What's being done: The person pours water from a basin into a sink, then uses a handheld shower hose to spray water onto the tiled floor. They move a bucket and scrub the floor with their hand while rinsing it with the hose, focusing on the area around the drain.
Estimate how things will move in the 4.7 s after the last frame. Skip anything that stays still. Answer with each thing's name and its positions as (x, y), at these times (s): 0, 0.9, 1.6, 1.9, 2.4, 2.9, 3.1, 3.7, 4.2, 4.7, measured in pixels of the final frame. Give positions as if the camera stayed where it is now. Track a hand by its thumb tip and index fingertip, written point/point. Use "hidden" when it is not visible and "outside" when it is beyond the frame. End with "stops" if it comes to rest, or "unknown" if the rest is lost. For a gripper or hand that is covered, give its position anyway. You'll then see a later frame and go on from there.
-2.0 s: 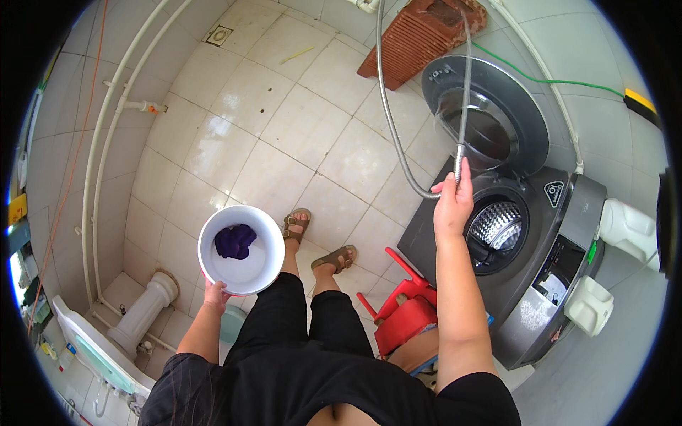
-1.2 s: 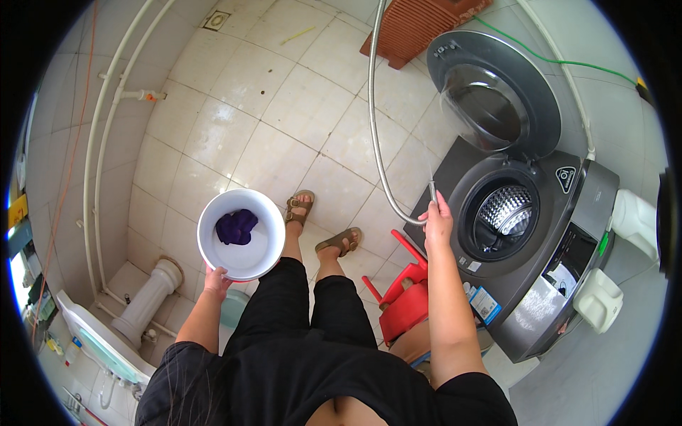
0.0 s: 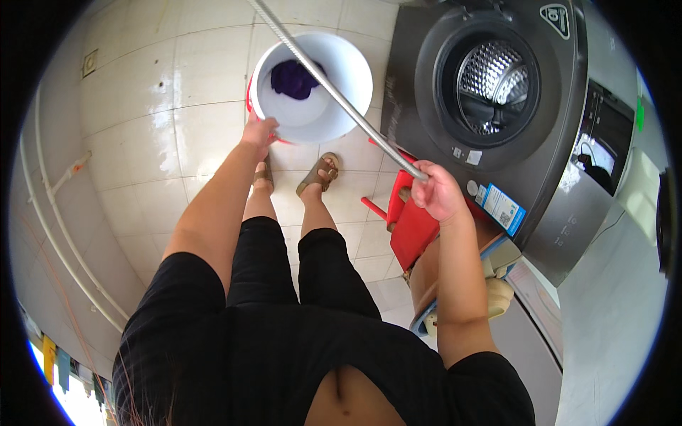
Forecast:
flexible metal shower hose: (330, 88) (356, 97) (346, 124) (317, 157) (212, 149) (202, 173) (204, 221) (233, 367) (228, 412) (171, 380)
left hand: (274, 125)/(269, 109) (197, 259)/(192, 251) (247, 312)/(240, 302) (260, 332)/(253, 323) (284, 340)/(279, 333) (291, 345)/(287, 338) (289, 345)/(284, 337) (313, 357)/(308, 351) (328, 352)/(324, 347) (307, 361)/(302, 355)
right hand: (425, 172)/(412, 166) (403, 189)/(397, 185) (386, 227)/(377, 217) (367, 253)/(359, 247) (326, 259)/(320, 247) (315, 259)/(311, 253) (308, 277)/(302, 269) (299, 322)/(291, 315) (273, 348)/(263, 339) (250, 348)/(241, 338)

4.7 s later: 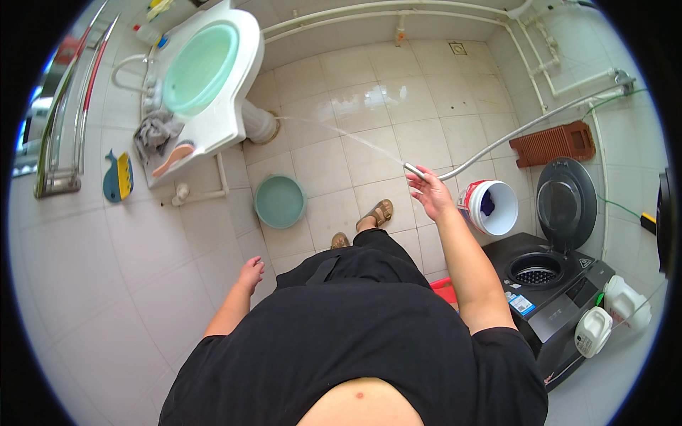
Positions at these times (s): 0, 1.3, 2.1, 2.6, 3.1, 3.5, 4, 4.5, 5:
flexible metal shower hose: (519, 130) (487, 60) (506, 68) (508, 61) (511, 67) (521, 79) (525, 92) (514, 140) (465, 154)
left hand: (264, 263)/(261, 257) (285, 148)/(286, 146) (295, 145)/(293, 144) (307, 178)/(302, 175) (327, 207)/(322, 205) (322, 202)/(317, 198) (316, 193)/(313, 192) (307, 219)/(306, 220) (292, 229)/(300, 236)
right hand: (426, 174)/(417, 168) (378, 91)/(369, 92) (413, 93)/(402, 93) (413, 79)/(400, 79) (424, 89)/(411, 90) (436, 103)/(424, 102) (459, 155)/(449, 156) (436, 193)/(433, 193) (446, 170)/(445, 172)

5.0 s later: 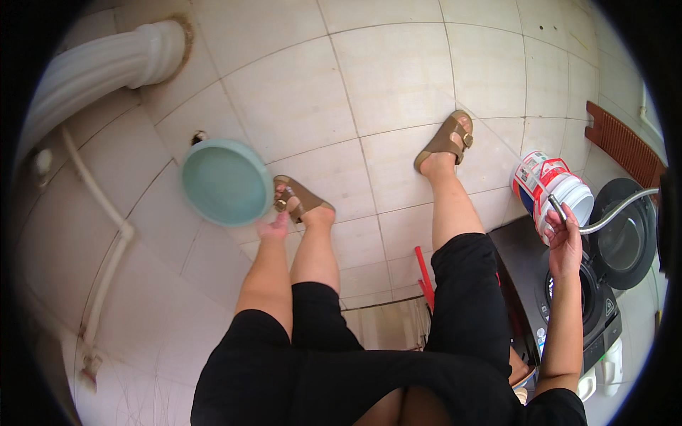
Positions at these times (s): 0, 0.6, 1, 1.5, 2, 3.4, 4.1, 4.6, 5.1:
flexible metal shower hose: (610, 216) (626, 218) (634, 210) (639, 199) (638, 197) (644, 207) hidden hidden hidden
teal plastic basin: (226, 182) (217, 172) (210, 191) (187, 196) (155, 187) (228, 194) stops
left hand: (258, 215)/(273, 216) (214, 206)/(222, 203) (205, 233)/(208, 227) (170, 229)/(174, 224) (135, 199)/(137, 207) (279, 288)/(273, 277) (290, 381)/(281, 360) (296, 404)/(283, 374) (224, 346)/(214, 315)
right hand: (569, 216)/(560, 202) (569, 225)/(557, 210) (572, 222)/(559, 207) (579, 217)/(565, 203) (576, 212)/(562, 200) (551, 239)/(544, 228) (638, 252)/(635, 220) unknown

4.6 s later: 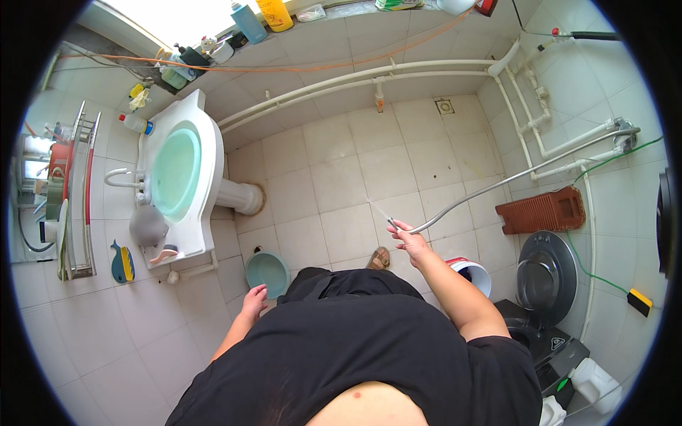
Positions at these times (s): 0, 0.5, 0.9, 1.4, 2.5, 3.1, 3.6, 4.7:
flexible metal shower hose: (509, 179) (494, 166) (476, 139) (494, 125) (501, 92) (508, 103) (520, 107) (518, 109)
left hand: (265, 289)/(266, 285) (255, 276)/(255, 272) (251, 157)/(257, 154) (276, 100)/(280, 101) (286, 107)/(286, 112) (302, 84)/(303, 88) (276, 127)/(277, 132) (278, 124)/(277, 127)
right hand: (399, 231)/(393, 222) (377, 204)/(376, 196) (372, 179)/(372, 174) (389, 142)/(388, 141) (422, 107)/(418, 109) (423, 125)/(418, 125) (438, 124)/(433, 124) (441, 122)/(437, 122)

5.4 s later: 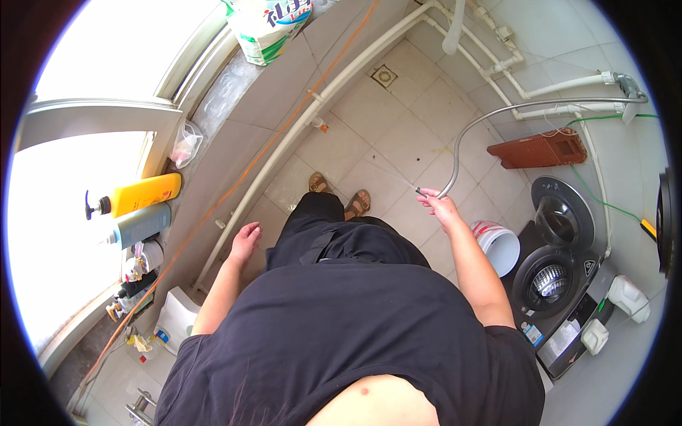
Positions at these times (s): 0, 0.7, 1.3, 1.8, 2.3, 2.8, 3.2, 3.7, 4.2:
flexible metal shower hose: (508, 108) (514, 120) (493, 78) (497, 101) (493, 99) (507, 153) (517, 172) (493, 202) (459, 230)
left hand: (258, 230)/(258, 224) (229, 207)/(231, 205) (234, 248)/(235, 248) (239, 210)/(242, 208) (246, 229)/(248, 226) (260, 268)/(259, 264) (257, 272)/(256, 268) (266, 276)/(266, 269) (269, 289)/(270, 282)
right hand: (428, 198)/(421, 190) (403, 153)/(397, 147) (393, 132)/(387, 126) (386, 146)/(380, 142) (392, 191)/(383, 184) (419, 242)/(413, 233) (429, 247)/(425, 236) (391, 276)/(387, 264) (367, 282)/(361, 270)

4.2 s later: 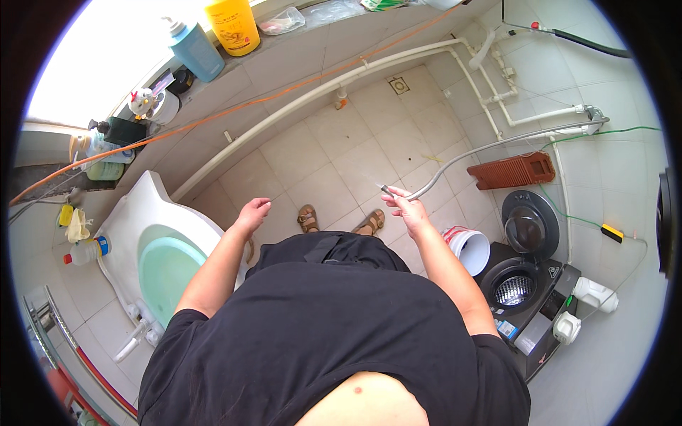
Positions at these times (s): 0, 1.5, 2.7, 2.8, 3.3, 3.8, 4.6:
flexible metal shower hose: (488, 146) (460, 125) (407, 131) (410, 131) (416, 142) (421, 148) (431, 154)
left hand: (270, 203)/(270, 200) (349, 161)/(353, 162) (326, 125)/(317, 120) (342, 120)/(334, 112) (328, 120)/(317, 115) (355, 108)/(344, 100) (382, 106)/(375, 94)
right hand: (397, 196)/(389, 188) (383, 160)/(380, 147) (381, 143)/(379, 139) (383, 143)/(381, 140) (390, 150)/(389, 146) (392, 154)/(392, 150) (401, 161)/(401, 157)

